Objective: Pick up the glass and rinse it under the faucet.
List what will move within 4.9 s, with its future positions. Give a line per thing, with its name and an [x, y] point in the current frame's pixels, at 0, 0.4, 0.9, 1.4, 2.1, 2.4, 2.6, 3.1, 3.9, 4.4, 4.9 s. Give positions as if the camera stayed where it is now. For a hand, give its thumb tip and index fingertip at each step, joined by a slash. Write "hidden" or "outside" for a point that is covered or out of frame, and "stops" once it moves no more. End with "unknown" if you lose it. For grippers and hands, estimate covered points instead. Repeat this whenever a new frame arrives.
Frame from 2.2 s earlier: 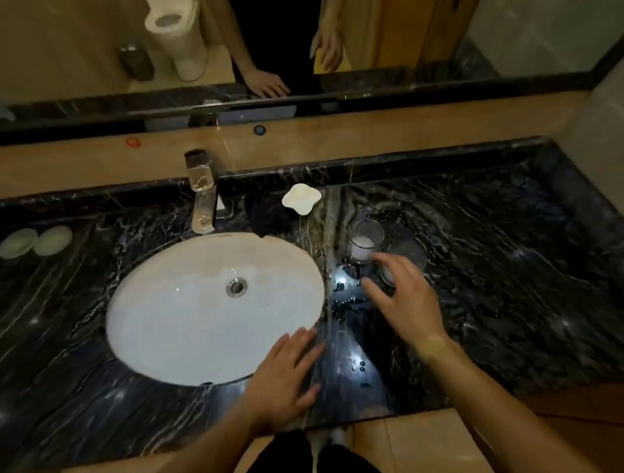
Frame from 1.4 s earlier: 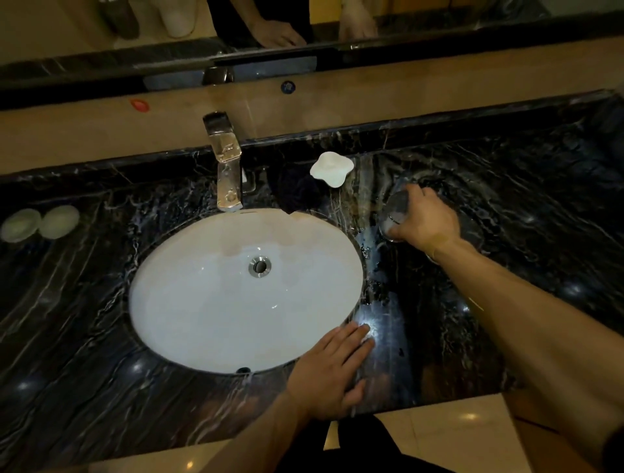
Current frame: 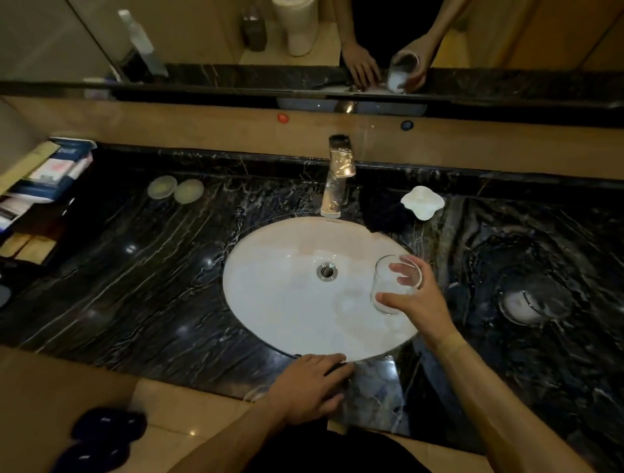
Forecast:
clear drinking glass: [395, 284] [350, 262] [331, 233] [332, 229] [330, 229] [328, 234] [325, 236] [325, 235] [359, 251] [357, 244] [331, 234]
left hand: [343, 398]/[354, 366] [310, 262]/[317, 243] [341, 186]/[351, 161] [342, 174]/[343, 155] [295, 183]/[292, 167] [225, 265]/[217, 247] [223, 269]/[213, 249] stops
right hand: [377, 298]/[398, 260] [334, 273]/[357, 240] [315, 241]/[338, 215] [316, 241]/[339, 212] [316, 245]/[337, 216] [314, 248]/[337, 218] [313, 250]/[337, 219] [314, 250]/[336, 223] [350, 267]/[353, 239] [351, 259]/[353, 228] [319, 246]/[346, 220]

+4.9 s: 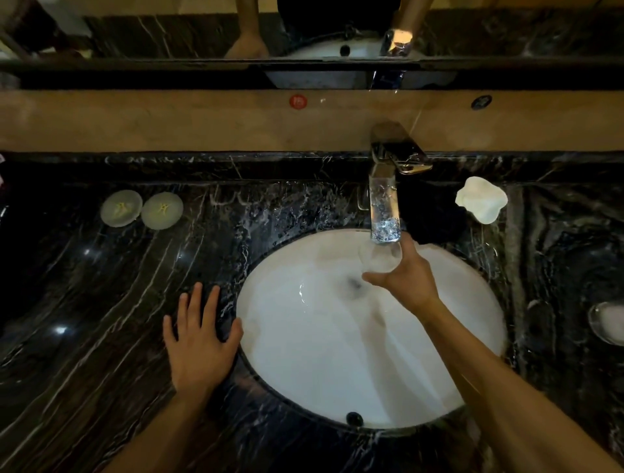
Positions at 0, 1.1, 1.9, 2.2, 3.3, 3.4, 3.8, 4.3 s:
clear drinking glass: [379, 259] [378, 248] [360, 249] [374, 246] [366, 299] [364, 300] [378, 264] [366, 268]
right hand: [362, 274]/[389, 233] [365, 265]/[388, 225] [343, 266]/[369, 239] [362, 267]/[384, 228] [363, 273]/[350, 289] [358, 278]/[356, 288] [356, 279]/[381, 240] [347, 281]/[364, 246]

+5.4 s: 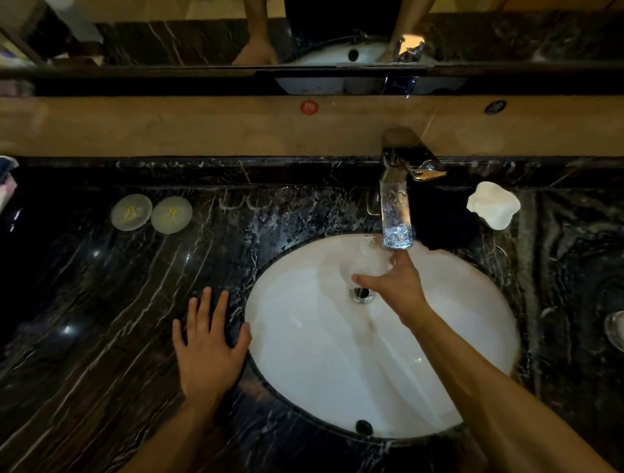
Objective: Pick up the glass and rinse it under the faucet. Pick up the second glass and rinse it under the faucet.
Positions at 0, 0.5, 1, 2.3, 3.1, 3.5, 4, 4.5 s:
clear drinking glass: [369, 263] [400, 259] [371, 299] [449, 313] [470, 331] [473, 326] [548, 278] [572, 258]
left hand: [245, 325]/[222, 295] [245, 326]/[222, 295] [245, 325]/[221, 295] [432, 178]/[438, 159] [413, 215]/[426, 180] [412, 227]/[428, 180] [438, 234]/[434, 184] [456, 249]/[441, 193]
right hand: [352, 277]/[378, 247] [386, 278]/[406, 235] [374, 278]/[360, 283] [429, 340]/[462, 290] [466, 363]/[491, 306] [503, 329]/[463, 293] [568, 311]/[580, 257] [566, 279]/[604, 247]

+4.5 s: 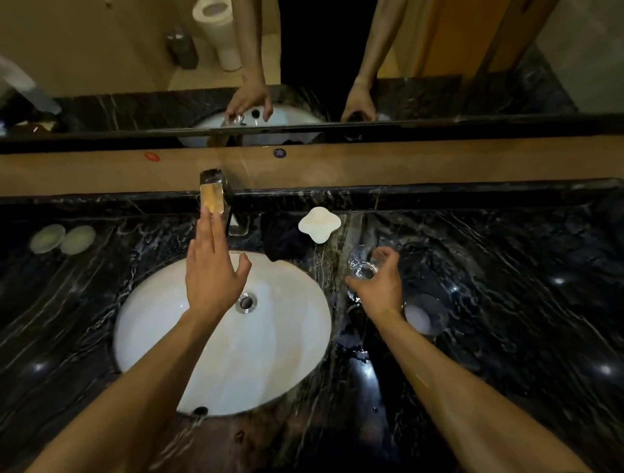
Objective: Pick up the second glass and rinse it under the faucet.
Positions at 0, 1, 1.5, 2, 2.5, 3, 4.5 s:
clear drinking glass: [424, 316] [421, 312] [377, 341] [270, 318] [239, 271] [235, 268] [237, 286]
left hand: [246, 254]/[213, 212] [337, 428]/[341, 384] [307, 429]/[317, 405] [193, 286]/[196, 268] [209, 217]/[213, 193] [205, 207]/[208, 192] [103, 322]/[90, 305]
right hand: [345, 277]/[374, 252] [392, 339]/[435, 294] [348, 361]/[373, 320] [237, 343]/[260, 299] [208, 288]/[229, 253] [203, 284]/[226, 247] [203, 293]/[230, 265]

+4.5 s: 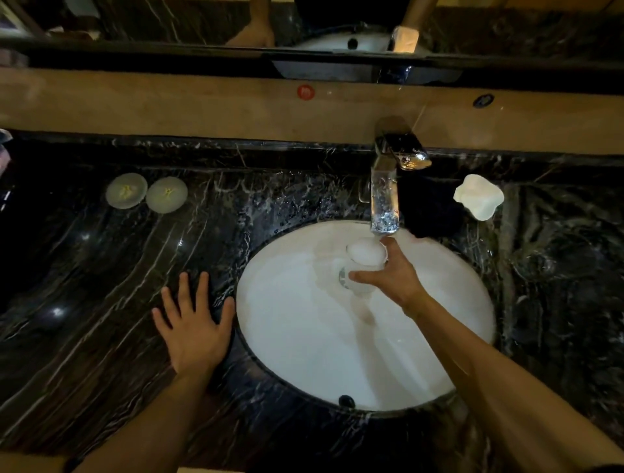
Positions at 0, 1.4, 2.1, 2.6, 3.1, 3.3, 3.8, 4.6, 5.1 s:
clear drinking glass: [365, 262] [422, 268] [376, 250] [355, 251] [378, 240] [379, 244] [359, 258] [383, 261] [421, 300]
right hand: [348, 272]/[372, 239] [412, 279]/[403, 248] [356, 252]/[387, 222] [340, 264]/[359, 234] [365, 258]/[387, 220] [363, 264]/[389, 227] [347, 271]/[360, 237] [378, 288]/[390, 248] [405, 312]/[409, 270]

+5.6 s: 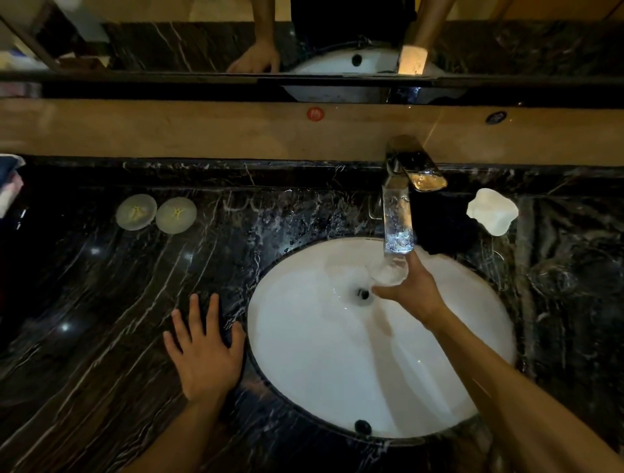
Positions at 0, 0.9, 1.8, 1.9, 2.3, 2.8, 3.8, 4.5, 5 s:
clear drinking glass: [388, 273] [374, 267] [372, 280] [368, 275] [383, 253] [394, 291] [387, 255] [371, 273] [378, 270]
right hand: [372, 288]/[390, 247] [360, 289]/[368, 253] [364, 298]/[368, 257] [355, 293]/[367, 253] [370, 272]/[387, 237] [383, 301]/[383, 265] [374, 276]/[398, 240] [355, 291]/[372, 254] [373, 261]/[386, 239]

